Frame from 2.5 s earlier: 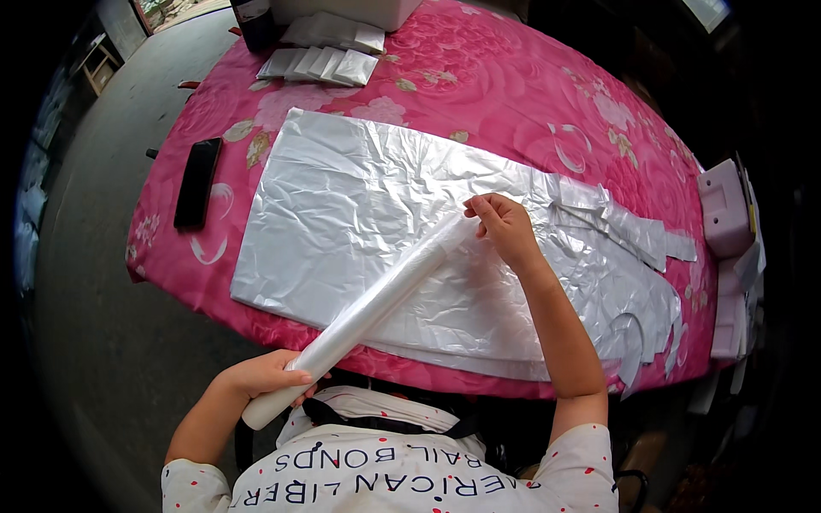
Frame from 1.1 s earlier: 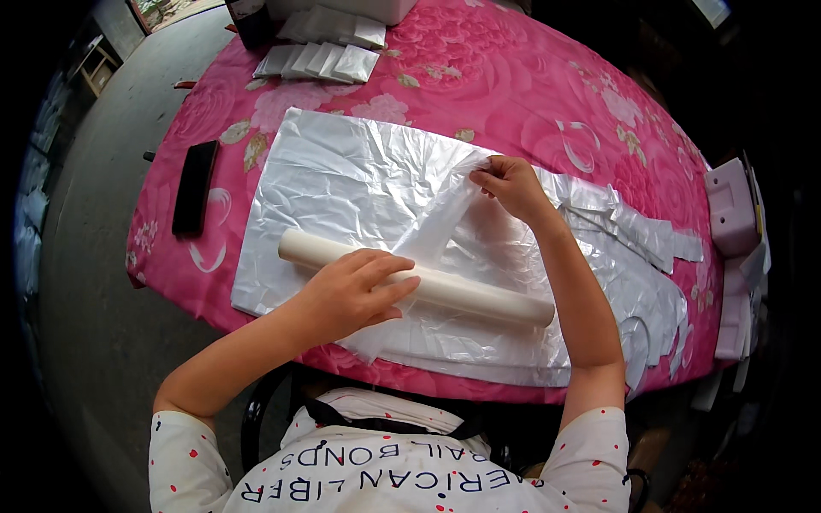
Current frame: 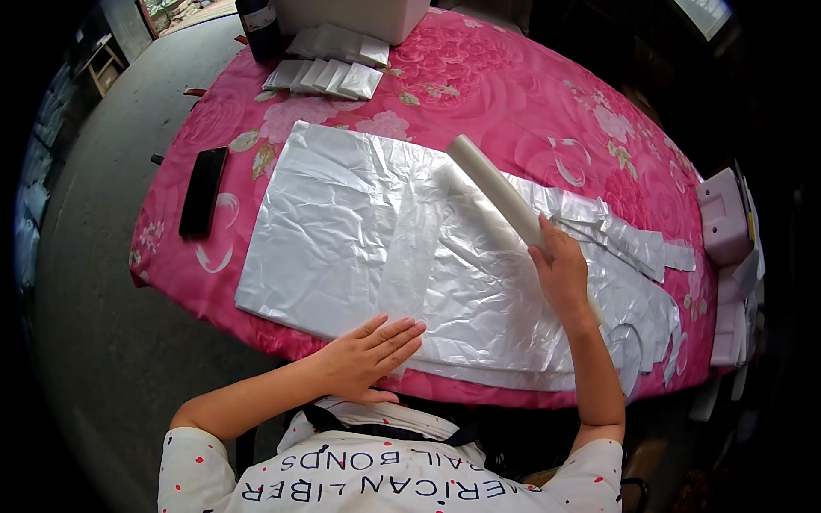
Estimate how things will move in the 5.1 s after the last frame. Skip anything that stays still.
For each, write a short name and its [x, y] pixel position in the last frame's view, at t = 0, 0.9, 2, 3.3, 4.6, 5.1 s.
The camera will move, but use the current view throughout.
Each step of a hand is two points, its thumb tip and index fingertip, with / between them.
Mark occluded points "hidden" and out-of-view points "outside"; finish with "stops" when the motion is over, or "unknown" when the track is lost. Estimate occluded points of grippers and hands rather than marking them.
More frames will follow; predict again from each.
white plastic tube: [532, 228] [419, 176] stops
translucent plastic bag: [408, 272] [400, 282] [407, 265] [407, 284] [416, 264] [413, 252]
left hand: [398, 397]/[419, 337] [379, 386]/[406, 366] [390, 293]/[388, 265] [382, 320]/[400, 299] [436, 294]/[413, 224] [427, 292]/[401, 222]
right hand: [528, 254]/[538, 218] [428, 247]/[409, 211] [424, 287]/[423, 288] [427, 303]/[410, 292] [422, 256]/[430, 274] [438, 281]/[444, 264]

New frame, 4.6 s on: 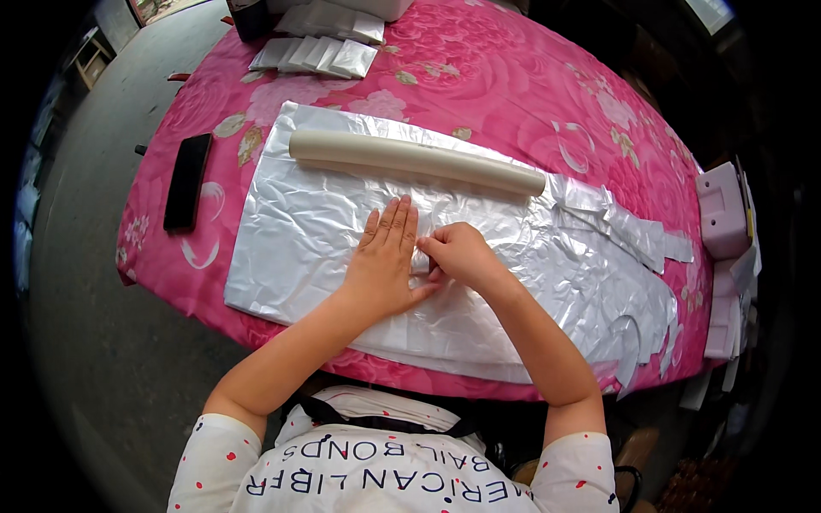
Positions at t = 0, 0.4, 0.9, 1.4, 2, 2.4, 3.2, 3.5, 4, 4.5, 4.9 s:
white plastic tube: [418, 158] [418, 158] [418, 158] [418, 158] [418, 158] [420, 173] [514, 293] [514, 293] [524, 296] [513, 291] [519, 298]
translucent plastic bag: [416, 254] [414, 242] [362, 270] [304, 301] [369, 62] stops
translucent plastic bag: [436, 244] [436, 244] [436, 244] [436, 244] [436, 244] [436, 244] [522, 286] [513, 283] [583, 318] [399, 255] [445, 265]
left hand: [436, 283]/[411, 209] [427, 282]/[399, 208] [319, 379]/[331, 371] [300, 345]/[291, 316] [301, 325]/[292, 293] [353, 330]/[356, 294] [513, 365]/[523, 315] [518, 365]/[528, 318] [544, 360]/[539, 333] [283, 242]/[285, 233] [480, 296]/[499, 265]
right hand: [420, 243]/[429, 262] [438, 270]/[444, 252] [309, 348]/[301, 296] [336, 282]/[334, 274] [380, 82]/[391, 86] [483, 209]/[485, 173] [621, 310]/[629, 293] [638, 320]/[641, 316] [547, 377]/[554, 362] [479, 407]/[499, 394] [483, 409]/[487, 401]

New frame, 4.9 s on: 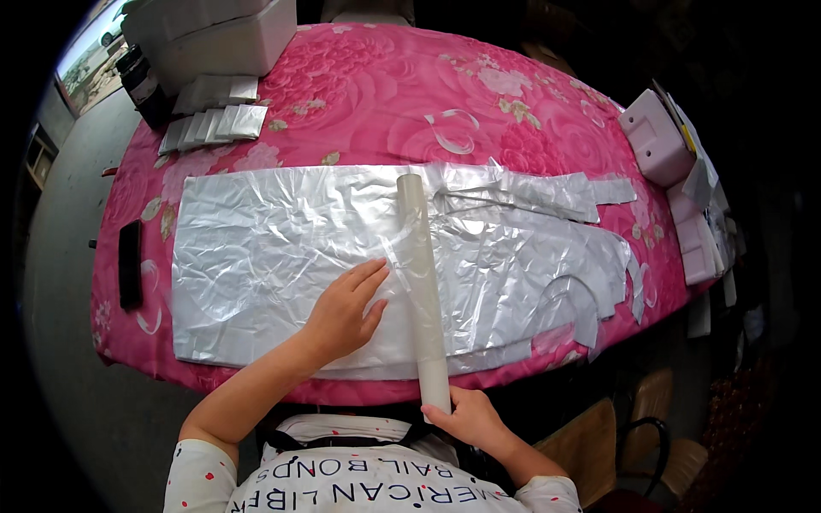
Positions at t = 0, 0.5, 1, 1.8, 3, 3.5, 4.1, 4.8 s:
white plastic tube: [425, 295] [426, 298] [427, 295] [427, 295] [336, 300] [224, 310] [197, 297] [248, 291]
translucent plastic bag: [321, 282] [330, 278] [353, 259] [318, 247] [338, 253] [227, 269] [204, 252] [258, 239]
left hand: [377, 303]/[384, 269] [407, 316]/[402, 269] [407, 317]/[402, 270] [417, 311]/[406, 269] [261, 214]/[277, 208] [181, 380]/[186, 364] [232, 416]/[232, 380] [281, 403]/[284, 378]
right hand: [424, 410]/[433, 402] [435, 365]/[449, 369] [451, 161]/[439, 158] [215, 256]/[215, 231] [295, 379]/[273, 336] [248, 331]/[223, 299] [183, 271]/[211, 225] [230, 284]/[235, 256]

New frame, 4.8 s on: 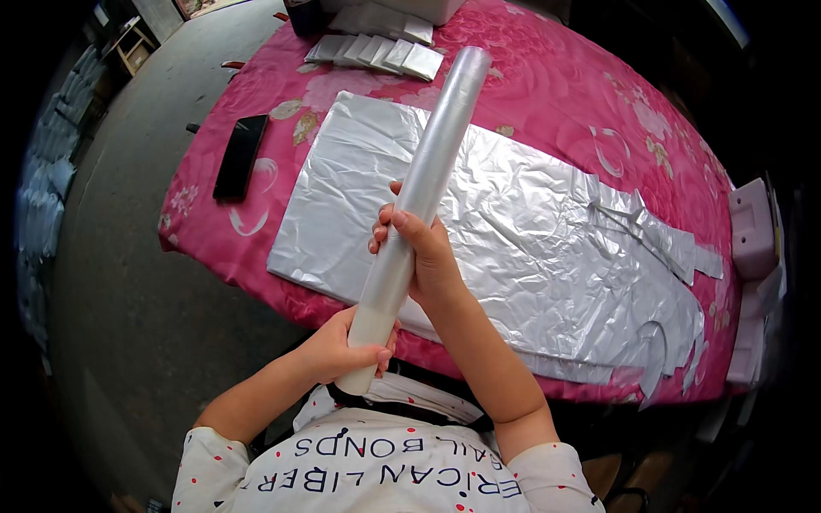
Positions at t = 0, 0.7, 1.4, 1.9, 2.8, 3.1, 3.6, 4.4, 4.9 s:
white plastic tube: [409, 228] [416, 221] [389, 307] [387, 307] [455, 282] [446, 295] [454, 285] [475, 273] [483, 163]
translucent plastic bag: [428, 180] [437, 178] [421, 268] [423, 270] [464, 245] [464, 245] [465, 241] [461, 251] [458, 258]
left hand: [391, 356]/[398, 329] [372, 289]/[389, 292] [343, 362]/[349, 364] [335, 373]/[347, 370] [417, 300]/[430, 262] [415, 361]/[441, 314] [412, 369]/[446, 323] [436, 377]/[468, 330] [414, 371]/[457, 342]
right hand: [395, 214]/[392, 187] [374, 255]/[387, 225] [506, 183]/[498, 183] [493, 201]/[496, 211] [514, 173]/[516, 180] [508, 169]/[510, 176] [468, 317]/[468, 273] [504, 290]/[492, 256] [505, 201]/[490, 167]

